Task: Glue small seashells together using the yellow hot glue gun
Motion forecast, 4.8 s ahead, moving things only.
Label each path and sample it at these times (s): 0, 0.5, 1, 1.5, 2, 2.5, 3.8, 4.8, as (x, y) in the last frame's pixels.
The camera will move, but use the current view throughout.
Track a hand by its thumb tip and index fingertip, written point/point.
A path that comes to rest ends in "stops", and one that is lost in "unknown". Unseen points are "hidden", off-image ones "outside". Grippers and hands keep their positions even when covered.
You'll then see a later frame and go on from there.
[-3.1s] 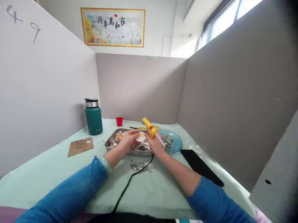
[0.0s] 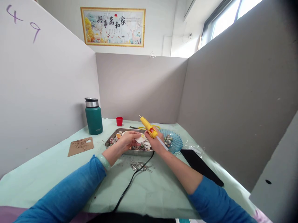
yellow hot glue gun: (149, 127) (145, 132) (151, 126) (151, 126) (152, 125) (146, 130) (145, 131) (144, 132)
white seashell piece: (141, 138) (139, 137) (140, 137) (140, 137) (136, 133) (131, 131) stops
left hand: (143, 134)/(141, 135) (141, 132)/(141, 132) (142, 132)/(141, 132) (142, 132)/(141, 131) (138, 128)/(136, 128) (131, 126)/(130, 126) stops
right hand: (147, 132)/(147, 131) (146, 136)/(144, 131) (145, 133)/(146, 129) (145, 133)/(147, 130) (147, 129)/(146, 129) (142, 135)/(142, 136) (141, 137)/(141, 138) (141, 137)/(142, 140)

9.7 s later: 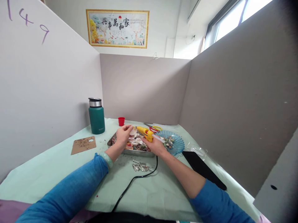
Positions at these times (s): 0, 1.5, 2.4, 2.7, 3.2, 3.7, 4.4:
yellow hot glue gun: (146, 133) (154, 127) stops
white seashell piece: (133, 131) (141, 137) stops
left hand: (134, 126)/(133, 126) (144, 132)/(144, 132) stops
right hand: (143, 139)/(144, 140) (147, 133)/(149, 131) stops

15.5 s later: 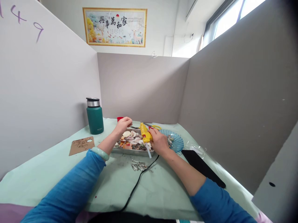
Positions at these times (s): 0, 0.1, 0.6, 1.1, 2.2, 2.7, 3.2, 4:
left hand: (133, 121)/(132, 123) (132, 121)/(131, 124) (131, 119)/(129, 124) (133, 122)/(129, 125) (129, 120)/(126, 123) (65, 92)/(79, 98) (128, 134)/(129, 133) (129, 131)/(130, 130)

